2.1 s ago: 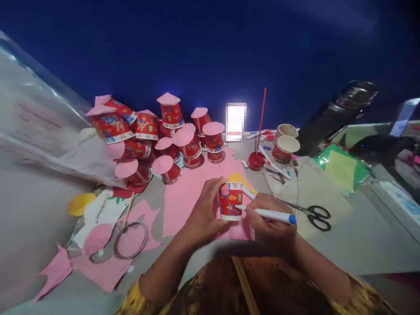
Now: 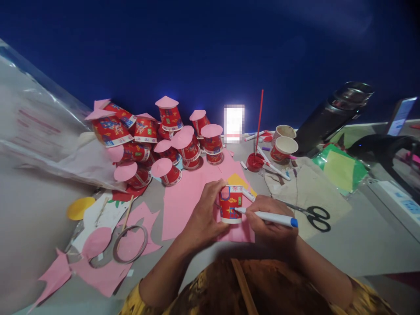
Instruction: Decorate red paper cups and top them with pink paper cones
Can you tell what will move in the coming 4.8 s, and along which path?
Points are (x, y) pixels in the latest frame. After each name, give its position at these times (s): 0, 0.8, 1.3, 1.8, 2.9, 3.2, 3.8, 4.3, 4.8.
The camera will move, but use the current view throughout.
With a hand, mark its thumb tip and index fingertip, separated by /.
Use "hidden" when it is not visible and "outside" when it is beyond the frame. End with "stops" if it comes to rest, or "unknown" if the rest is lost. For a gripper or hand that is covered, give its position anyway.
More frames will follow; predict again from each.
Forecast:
right hand: (248, 209)/(247, 217) (251, 207)/(250, 216) (255, 204)/(253, 212) (251, 207)/(249, 213) (251, 209)/(251, 218) stops

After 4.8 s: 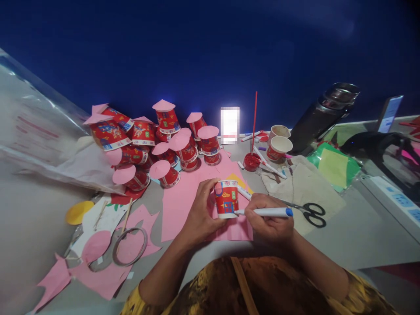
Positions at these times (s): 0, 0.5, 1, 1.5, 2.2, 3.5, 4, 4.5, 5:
red printed paper cup: (226, 199) (225, 201) (225, 204) (225, 205) (224, 204) (226, 203) (222, 195) (216, 194) (226, 209)
white marker with blue end: (264, 213) (261, 214) (256, 213) (255, 215) (254, 215) (269, 204) (277, 200) (250, 188) (257, 192)
left hand: (228, 214)/(221, 182) (228, 213)/(224, 182) (226, 216)/(226, 184) (228, 217)/(227, 186) (226, 217)/(227, 187) (228, 219)/(224, 183) (227, 212)/(216, 178) (217, 207)/(210, 175) (222, 230)/(228, 185)
right hand: (247, 209)/(248, 218) (243, 209)/(241, 217) (239, 209)/(238, 216) (240, 211)/(239, 218) (238, 212)/(239, 222) (252, 201)/(251, 208) (258, 197)/(253, 194) (235, 198)/(238, 176) (245, 191)/(242, 188)

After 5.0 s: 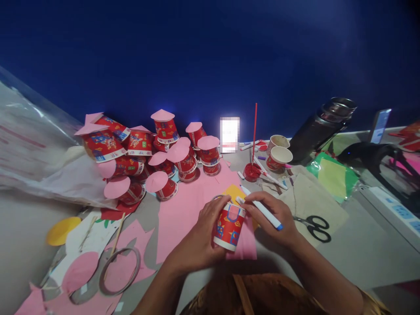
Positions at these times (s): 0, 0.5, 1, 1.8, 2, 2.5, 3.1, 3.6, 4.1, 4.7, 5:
red printed paper cup: (229, 227) (232, 203) (229, 204) (205, 194) (202, 200) (201, 188) (232, 177) stops
white marker with blue end: (262, 208) (271, 205) (251, 231) (255, 202) (254, 200) (261, 199) (271, 201) (257, 212) (253, 224) (262, 213) (272, 205)
thin tape ring: (222, 207) (222, 207) (222, 207) (222, 207) (222, 207) (222, 207) (222, 207) (223, 208) (217, 209) (202, 203) (202, 203)
left hand: (225, 250)/(231, 200) (219, 214)/(209, 191) (234, 218)/(217, 196) (200, 210)/(192, 177) (195, 216)/(192, 183) (200, 199)/(195, 179) (227, 187)/(240, 171) (227, 217)/(229, 216) (221, 220)/(224, 225) (230, 193)/(237, 175) (232, 187)/(239, 167)
right hand: (249, 207)/(246, 203) (254, 202)/(256, 198) (238, 221)/(236, 221) (248, 201)/(243, 193) (249, 203)/(242, 192) (254, 198)/(249, 192) (261, 197)/(256, 194) (255, 211)/(245, 202) (245, 220)/(238, 216) (252, 209)/(248, 203) (260, 199)/(258, 195)

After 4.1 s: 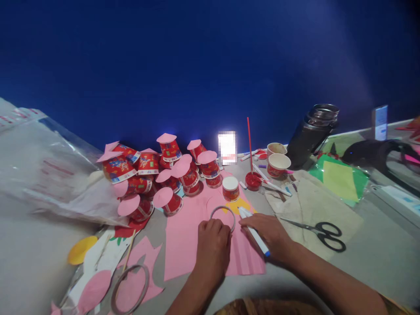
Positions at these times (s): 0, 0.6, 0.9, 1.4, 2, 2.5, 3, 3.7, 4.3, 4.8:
red printed paper cup: (230, 188) (231, 187) (233, 186) (227, 198) (230, 212) (205, 201) (206, 201) (209, 201) (216, 205) (213, 203)
white marker with blue end: (255, 233) (262, 221) (271, 211) (291, 212) (278, 219) (237, 218) (236, 219) (244, 219) stops
thin tape ring: (222, 220) (207, 215) (207, 215) (207, 215) (207, 215) hidden hidden hidden hidden hidden
left hand: (226, 232)/(230, 237) (232, 203)/(235, 184) (234, 197)/(237, 176) (227, 210)/(217, 180) (226, 229)/(219, 192) (214, 210)/(189, 190) (213, 207)/(190, 189) (209, 208)/(193, 192) (222, 211)/(202, 191) (218, 208)/(198, 192)
right hand: (248, 229)/(240, 226) (253, 218)/(248, 211) (260, 207)/(256, 202) (271, 211)/(266, 204) (270, 223)/(266, 221) (238, 241)/(230, 221) (243, 232)/(231, 224) (247, 147)/(251, 147) (266, 171)/(265, 173) (247, 156)/(246, 157)

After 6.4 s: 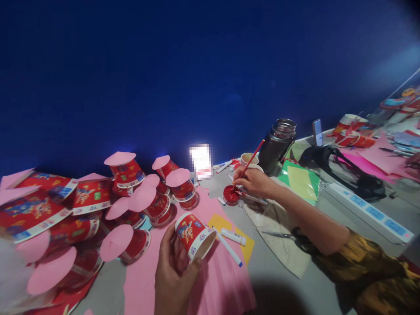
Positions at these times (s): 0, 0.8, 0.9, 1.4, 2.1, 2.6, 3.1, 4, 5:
red printed paper cup: (195, 237) (196, 239) (196, 238) (197, 238) (198, 239) (199, 241) (200, 244) stops
long red paintbrush: (248, 165) (243, 164) (242, 164) (244, 163) (259, 204) (271, 217) (271, 215) (274, 217) (274, 216)
left hand: (200, 247)/(175, 225) (200, 245)/(175, 224) (200, 246)/(175, 224) (201, 246)/(177, 224) (205, 252)/(181, 225) (201, 266)/(184, 225) (200, 271)/(187, 226) (203, 273)/(191, 226) (203, 276)/(191, 226)
right hand: (236, 182)/(235, 183) (236, 179)/(235, 184) (234, 179)/(235, 183) (236, 178)/(239, 183) (256, 202)/(254, 205) (255, 225)/(252, 227) (251, 223)/(249, 228) (249, 228)/(247, 231) (253, 226)/(251, 231)

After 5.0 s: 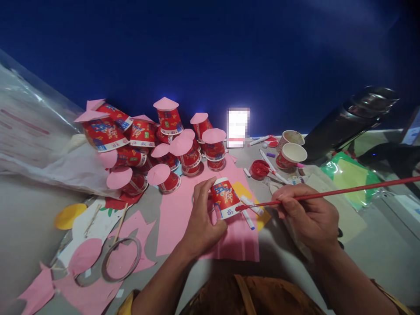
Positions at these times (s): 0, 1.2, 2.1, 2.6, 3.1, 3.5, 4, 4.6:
red printed paper cup: (225, 199) (227, 203) (228, 204) (229, 201) (232, 200) stops
long red paintbrush: (325, 193) (325, 198) (327, 195) (332, 190) (345, 187) (350, 188) (354, 188) (354, 185)
left hand: (219, 220)/(218, 180) (223, 217)/(222, 182) (226, 221)/(225, 184) (226, 218)/(222, 182) (230, 218)/(221, 184) (239, 217)/(221, 184) (238, 217)/(222, 183) (243, 216)/(219, 185)
right hand: (283, 198)/(279, 202) (278, 203)/(276, 206) (274, 204)/(273, 208) (294, 191)/(291, 199) (301, 187)/(295, 194) (300, 190)/(295, 198) (307, 188)/(301, 196) (311, 186)/(303, 193)

